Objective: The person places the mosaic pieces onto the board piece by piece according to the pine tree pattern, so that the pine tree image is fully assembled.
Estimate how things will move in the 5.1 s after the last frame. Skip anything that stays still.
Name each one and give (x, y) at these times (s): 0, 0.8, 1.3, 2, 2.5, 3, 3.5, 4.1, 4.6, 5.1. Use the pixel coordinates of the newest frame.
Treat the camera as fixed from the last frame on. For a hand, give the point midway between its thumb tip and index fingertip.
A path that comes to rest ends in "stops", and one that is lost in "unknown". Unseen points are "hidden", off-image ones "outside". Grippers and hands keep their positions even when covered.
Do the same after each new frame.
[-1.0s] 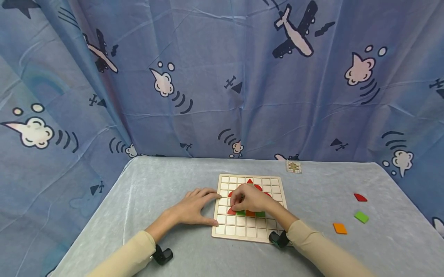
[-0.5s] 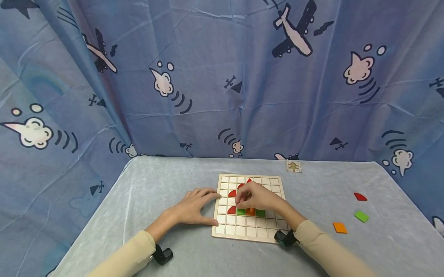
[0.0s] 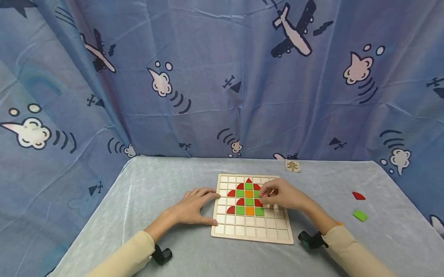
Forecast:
red quarter-circle tile: (359, 196) (359, 196) (359, 196) (359, 196) (358, 195) (358, 194) (359, 193) (349, 192) (326, 193) (306, 198)
right hand: (267, 200) (320, 197) (346, 193) (360, 191) (361, 194) (361, 196) (361, 195) (354, 191) (332, 192) (311, 198)

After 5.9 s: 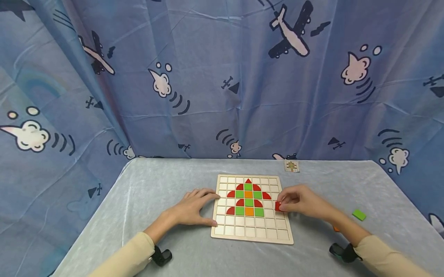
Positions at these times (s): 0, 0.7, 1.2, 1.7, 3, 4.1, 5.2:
red quarter-circle tile: (279, 206) (270, 210) stops
right hand: (286, 206) (276, 210) (275, 211) (275, 212) (285, 208) (352, 202) (362, 214)

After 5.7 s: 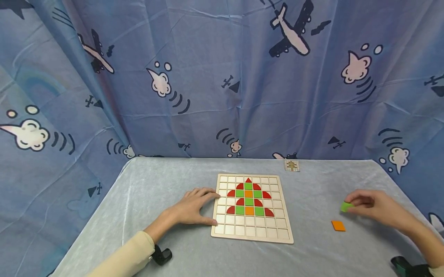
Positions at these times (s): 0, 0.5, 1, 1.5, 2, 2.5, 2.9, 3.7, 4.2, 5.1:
green square tile: (346, 208) (324, 207) (303, 211) (283, 214) (267, 217) (255, 218) (250, 219) stops
right hand: (351, 206) (331, 205) (310, 207) (290, 212) (274, 214) (262, 216) (257, 218) (258, 219) (259, 219) (295, 214)

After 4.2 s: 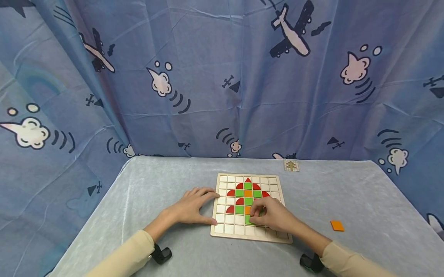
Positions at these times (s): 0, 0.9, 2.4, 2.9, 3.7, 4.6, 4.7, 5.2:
orange square tile: (337, 225) hidden (336, 223) (337, 225) (323, 223) (293, 220) (290, 220) (275, 223)
right hand: (258, 219) (295, 213) (337, 222) (339, 224) (327, 219) (298, 218) (295, 219) (281, 221)

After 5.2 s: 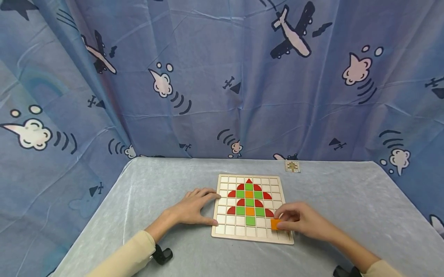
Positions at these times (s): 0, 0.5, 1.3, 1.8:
orange square tile: (276, 225) (262, 229) (252, 230) (251, 231)
right hand: (283, 223) (268, 227) (260, 229) (259, 230)

